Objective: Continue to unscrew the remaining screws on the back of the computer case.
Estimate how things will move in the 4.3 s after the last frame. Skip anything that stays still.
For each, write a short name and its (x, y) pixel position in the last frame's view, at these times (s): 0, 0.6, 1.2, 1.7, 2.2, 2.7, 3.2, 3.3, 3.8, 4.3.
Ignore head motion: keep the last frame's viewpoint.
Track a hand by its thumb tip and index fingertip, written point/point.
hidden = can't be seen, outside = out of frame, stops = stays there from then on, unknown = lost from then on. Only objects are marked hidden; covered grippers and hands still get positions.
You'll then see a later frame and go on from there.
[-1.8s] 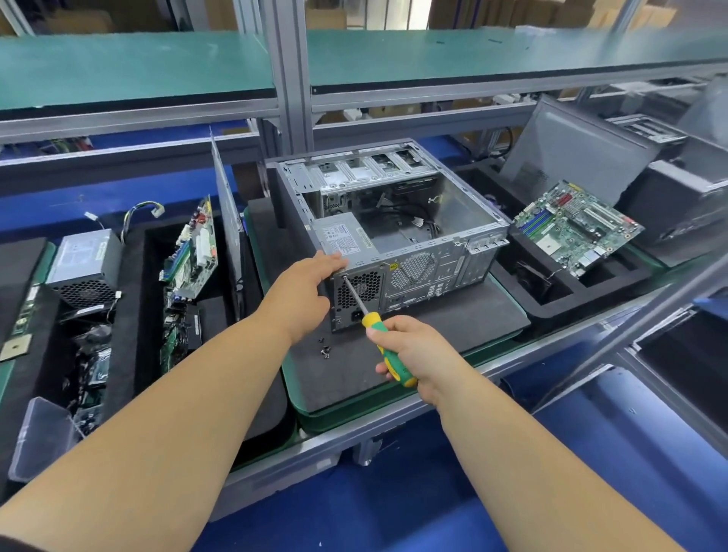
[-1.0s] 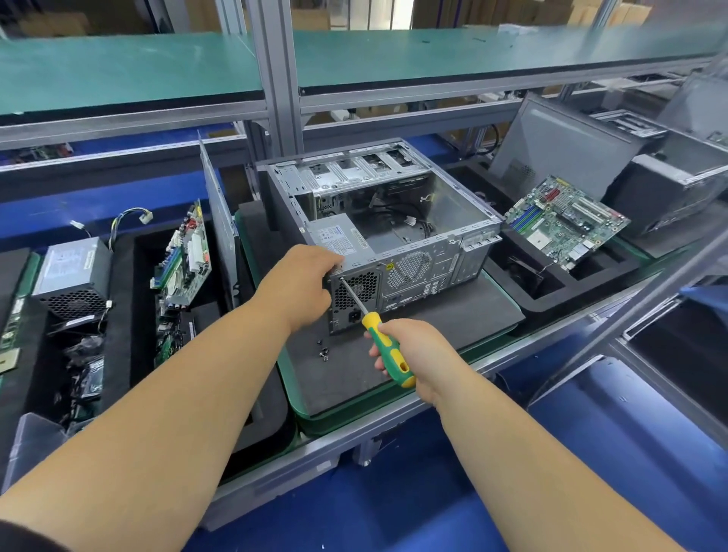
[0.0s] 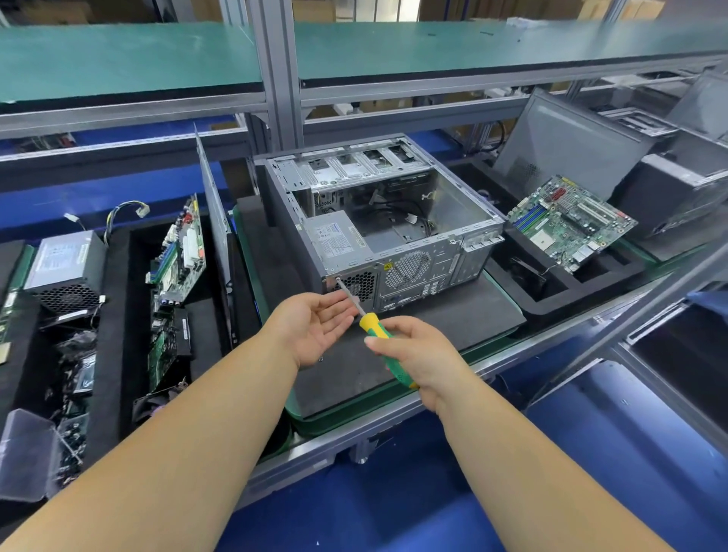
left hand: (334, 305)/(352, 295) (332, 295)/(354, 288) (332, 293)/(353, 288) (342, 306)/(353, 287) (342, 307)/(354, 289) (340, 305)/(352, 289) (342, 303)/(353, 288) (341, 302)/(353, 288) (343, 282)/(351, 285) (342, 282)/(350, 282)
right hand: (364, 341)/(368, 331) (357, 339)/(360, 326) (356, 336)/(361, 346) (369, 335)/(373, 330) (357, 341)/(366, 333) (369, 335)/(364, 337) (350, 343)/(359, 359) (353, 337)/(357, 351) (350, 346)/(366, 345) (367, 345)/(371, 344)

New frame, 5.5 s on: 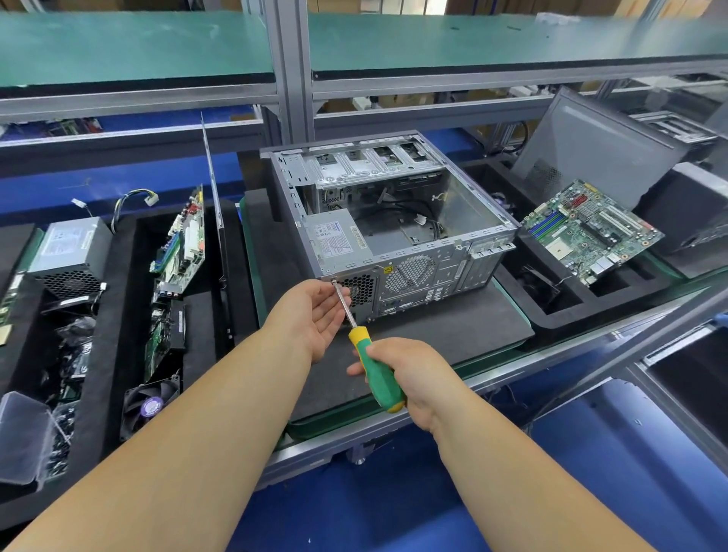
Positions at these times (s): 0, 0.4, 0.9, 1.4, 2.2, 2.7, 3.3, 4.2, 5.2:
green and yellow screwdriver: (364, 345) (371, 341) (367, 342) (367, 343) (383, 361) (377, 374) (386, 374) (365, 374) (362, 357)
small silver screw: (334, 281) (336, 280) (335, 282) (333, 281) (314, 330) (304, 355) hidden hidden hidden
left hand: (334, 290)/(345, 288) (336, 286)/(348, 286) (332, 293)/(347, 287) (332, 283)/(348, 285) (325, 303)/(331, 309) (300, 355)/(303, 353) (306, 358)/(309, 353) (315, 336)/(302, 297) (327, 340)/(311, 331)
right hand: (367, 347)/(353, 354) (353, 346)/(366, 338) (352, 349)/(357, 337) (370, 343)/(354, 346) (373, 363)/(375, 367) (372, 374)/(369, 380) (384, 370)/(378, 374) (360, 372)/(362, 370) (361, 369)/(368, 365)

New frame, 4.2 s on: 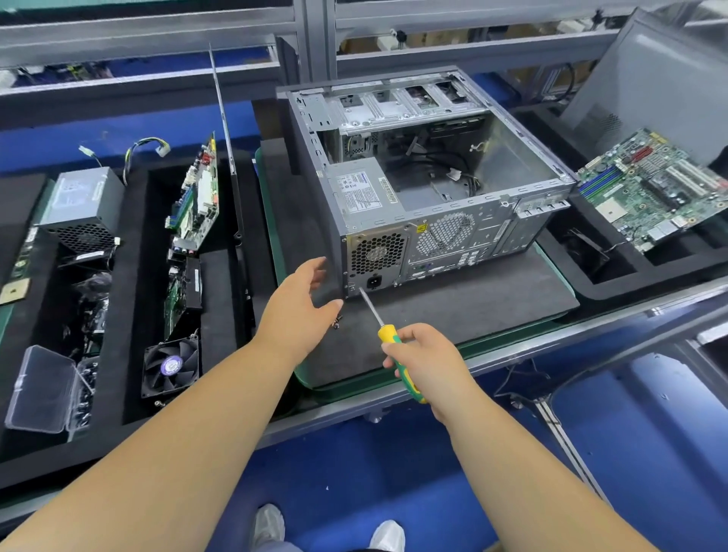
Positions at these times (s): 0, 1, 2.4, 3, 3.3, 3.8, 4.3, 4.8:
green and yellow screwdriver: (392, 343) (390, 325) (440, 303) (544, 284) (652, 258) (683, 211) (653, 202) (653, 198)
bunch of small screws: (337, 322) hidden (311, 300) hidden hidden hidden hidden hidden
left hand: (338, 301)/(324, 258) (350, 305)/(333, 294) (315, 277)/(321, 295) (476, 308)/(492, 302) (561, 276)/(584, 273) (592, 230)/(611, 236) (563, 194)/(569, 199) (580, 179)/(563, 200)
right hand: (387, 340)/(389, 338) (388, 338)/(396, 333) (432, 310)/(429, 310) (532, 283)/(525, 287) (639, 257)/(631, 261) (671, 211)/(669, 216) (647, 202)/(639, 207) (649, 197)/(637, 202)

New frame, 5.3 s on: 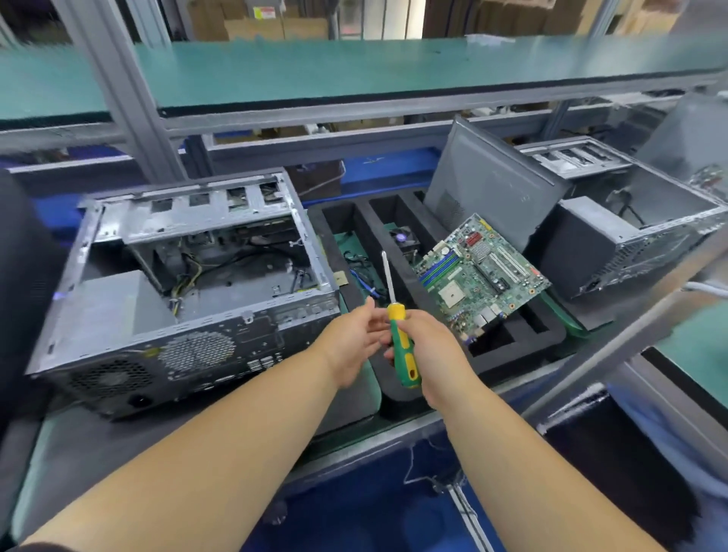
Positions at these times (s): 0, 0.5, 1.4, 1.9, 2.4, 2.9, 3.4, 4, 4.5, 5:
green and yellow screwdriver: (397, 319) (216, 444) (157, 348) (169, 317) (163, 384) (115, 488) outside outside outside outside
open computer case: (193, 287) (193, 287) (213, 286) (219, 285) (216, 329) (195, 370) (188, 371) stops
left hand: (372, 299)/(396, 318) (175, 422)/(192, 432) (59, 398)/(29, 336) (65, 406)/(52, 358) (25, 491)/(22, 432) outside outside/(48, 543) outside/(56, 549) outside outside
right hand: (398, 323)/(385, 322) (217, 450)/(203, 447) (152, 382)/(157, 353) (158, 344)/(180, 341) (147, 412)/(176, 409) (100, 512)/(132, 470) outside outside outside outside

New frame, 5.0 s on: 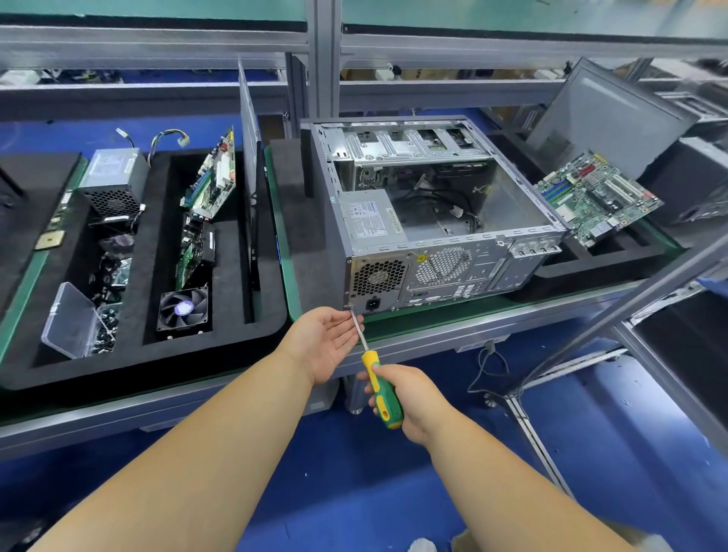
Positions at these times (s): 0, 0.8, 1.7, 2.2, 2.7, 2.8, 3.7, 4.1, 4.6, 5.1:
right hand: (369, 369)/(358, 379) (369, 358)/(362, 371) (372, 376)/(348, 390) (367, 377)/(354, 382) (370, 364)/(354, 382) (368, 365)/(353, 382) (366, 362)/(353, 381) (370, 363)/(354, 377) (368, 362)/(352, 377) (367, 357)/(348, 376)

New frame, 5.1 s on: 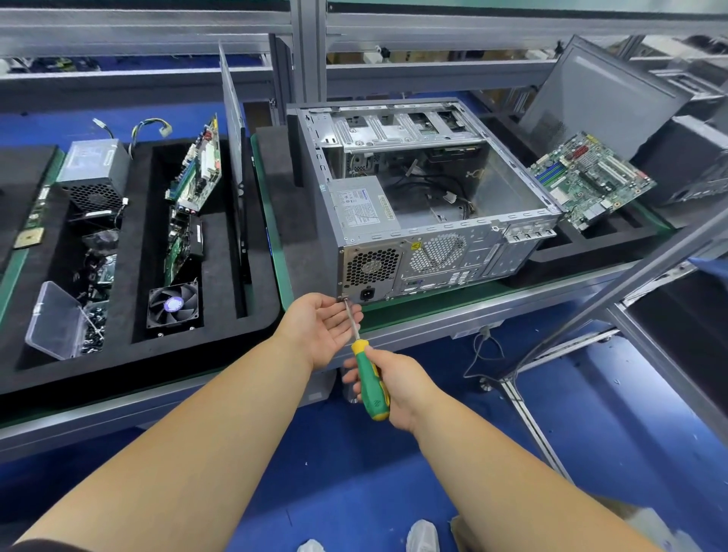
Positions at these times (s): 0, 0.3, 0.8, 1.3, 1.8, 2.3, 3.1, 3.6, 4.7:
left hand: (336, 306)/(356, 308) (336, 306)/(356, 308) (342, 310)/(356, 308) (355, 311)/(356, 309) (358, 309)/(351, 315) (353, 313)/(355, 313) (359, 315)/(357, 319) (352, 317)/(360, 316) (349, 314)/(361, 313)
right hand: (363, 348)/(344, 367) (341, 356)/(349, 362) (356, 358)/(347, 366) (371, 353)/(344, 372) (349, 363)/(360, 371) (371, 359)/(351, 371) (374, 351)/(351, 369) stops

